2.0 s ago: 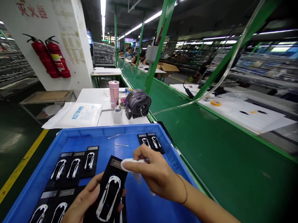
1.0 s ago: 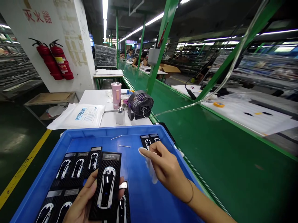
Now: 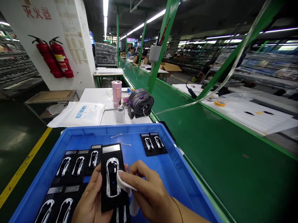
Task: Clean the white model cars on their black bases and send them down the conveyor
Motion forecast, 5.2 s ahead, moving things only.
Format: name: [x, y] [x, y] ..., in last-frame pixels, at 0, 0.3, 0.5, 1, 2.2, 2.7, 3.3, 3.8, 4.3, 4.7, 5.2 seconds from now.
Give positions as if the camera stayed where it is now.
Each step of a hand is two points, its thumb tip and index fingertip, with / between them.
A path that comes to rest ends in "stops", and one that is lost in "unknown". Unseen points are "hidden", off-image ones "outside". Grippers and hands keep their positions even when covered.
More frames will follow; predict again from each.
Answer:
white model car on black base: [113, 178] [112, 178] [114, 179] [108, 173] [112, 174] [112, 176] [110, 174] [111, 174] [109, 175] [110, 174] [112, 176]
white cleaning cloth: [127, 186] [135, 190] [129, 189] [137, 192] [139, 192] [133, 190] [131, 187] [133, 188] [136, 190] [132, 196] [129, 189]
left hand: [105, 178]/[104, 163] [104, 177]/[104, 163] [107, 178]/[102, 163] [105, 176]/[94, 158] [105, 172]/[113, 167] [108, 174]/[104, 161] [104, 175]/[101, 162] [105, 175]/[103, 161] [101, 175]/[108, 170] [101, 174]/[115, 170] [103, 179]/[113, 169]
right hand: [134, 185]/[120, 174] [140, 184]/[127, 179] [136, 186]/[123, 179] [143, 183]/[130, 175] [145, 185]/[132, 173] [139, 186]/[122, 179] [137, 185]/[119, 177] [139, 185]/[122, 178] [140, 186]/[124, 177] [137, 193]/[121, 187] [138, 188]/[121, 182]

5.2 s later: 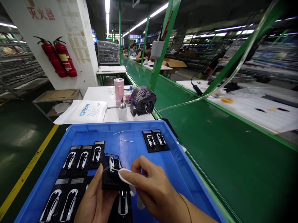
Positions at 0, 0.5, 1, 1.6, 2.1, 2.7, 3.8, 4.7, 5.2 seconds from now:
white model car on black base: [114, 169] [113, 172] [112, 173] [112, 170] [106, 168] [105, 168] [111, 170] stops
white cleaning cloth: [129, 180] [127, 178] [124, 179] [130, 191] [126, 187] [125, 186] [129, 188] [125, 186] [119, 186]
left hand: [105, 171]/[115, 163] [109, 169]/[109, 158] [108, 165]/[105, 155] [106, 168]/[110, 161] [102, 169]/[94, 160] [101, 172]/[93, 159] [102, 171]/[109, 164] [102, 171]/[105, 159] [103, 171]/[111, 162]
right hand: [137, 179]/[121, 173] [133, 188]/[122, 178] [132, 195]/[126, 182] [138, 181]/[119, 175] [134, 184]/[116, 174] [133, 186]/[115, 174] [137, 185]/[119, 176] [133, 182]/[116, 175] [130, 183]/[112, 176]

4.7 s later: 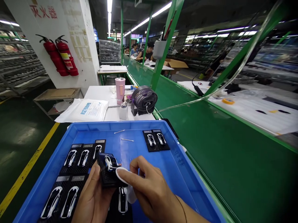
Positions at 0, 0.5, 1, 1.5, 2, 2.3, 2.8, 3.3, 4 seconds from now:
white model car on black base: [110, 168] [112, 167] [110, 168] [111, 167] [107, 167] [104, 168] stops
left hand: [104, 169]/[106, 157] [104, 168]/[112, 160] [103, 168]/[114, 164] [105, 168]/[115, 162] [98, 169]/[100, 161] [97, 169]/[93, 158] [99, 170]/[92, 158] [100, 169]/[91, 155] [98, 171]/[97, 159]
right hand: [134, 179]/[118, 172] [131, 180]/[114, 173] [135, 184]/[118, 175] [133, 186]/[117, 178] [134, 179]/[118, 166] [135, 177]/[121, 166] [128, 180]/[115, 173] [128, 175]/[114, 168] [129, 177]/[113, 169]

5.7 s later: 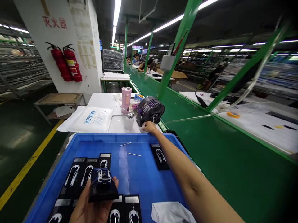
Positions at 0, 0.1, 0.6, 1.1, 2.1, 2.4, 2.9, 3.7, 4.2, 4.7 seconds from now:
white model car on black base: [103, 181] [102, 182] [124, 190] [147, 202] [152, 203] [151, 202] [151, 202] [150, 203] [149, 201] [142, 196]
small white glue bottle with needle tip: hidden [142, 126] [181, 175] [211, 218] [204, 218] [203, 217] [201, 214] [201, 213] [200, 212] [226, 206]
left hand: [93, 184]/[103, 176] [93, 184]/[102, 177] [114, 187]/[126, 182] [132, 195]/[142, 192] [135, 195]/[150, 193] [134, 194]/[149, 192] [135, 197]/[148, 194] [134, 196]/[146, 193] [133, 196]/[145, 193] [129, 194]/[134, 185]
right hand: [140, 124]/[142, 125] [141, 122]/[142, 123] [182, 175]/[172, 153] outside/[199, 204] [212, 222]/[194, 206] [211, 221]/[194, 206] [208, 216]/[193, 203] [205, 215]/[192, 202] [207, 215]/[192, 203] [222, 207]/[218, 198]

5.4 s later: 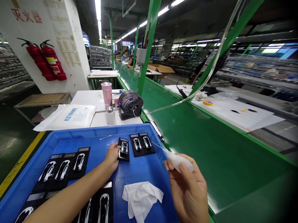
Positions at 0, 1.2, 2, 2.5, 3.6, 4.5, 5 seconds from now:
white model car on black base: [80, 162] [80, 162] [89, 155] [82, 159] hidden [91, 193] [91, 188]
white cleaning cloth: [141, 198] [141, 198] [141, 198] [141, 198] [141, 198] [135, 191] [133, 187]
small white glue bottle with needle tip: [179, 162] [161, 160] [120, 148] [106, 138] stops
left hand: [121, 142]/[122, 141] [84, 167]/[83, 149] [82, 163]/[92, 145] [85, 152]/[86, 143] unknown
right hand: [181, 163]/[177, 157] [162, 160]/[159, 156] [116, 150]/[116, 145] [106, 137]/[109, 133] [150, 185]/[142, 183] [143, 185]/[136, 180] [136, 175]/[138, 179]

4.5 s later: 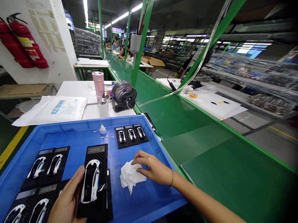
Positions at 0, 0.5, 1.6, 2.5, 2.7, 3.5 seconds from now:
white model car on black base: [92, 181] [92, 177] [91, 177] [95, 177] [95, 174] [92, 175]
white cleaning cloth: [133, 175] [132, 172] [92, 183] [107, 182] [117, 176] [109, 177]
left hand: [84, 170]/[88, 164] [84, 169]/[88, 163] [80, 169]/[81, 162] [86, 168]/[91, 158] [83, 168]/[86, 158] [87, 167]/[84, 159]
right hand: [139, 169]/[133, 165] [135, 160]/[135, 164] [94, 188]/[82, 183] [110, 189]/[100, 175] [119, 181]/[110, 175] [117, 182]/[106, 172]

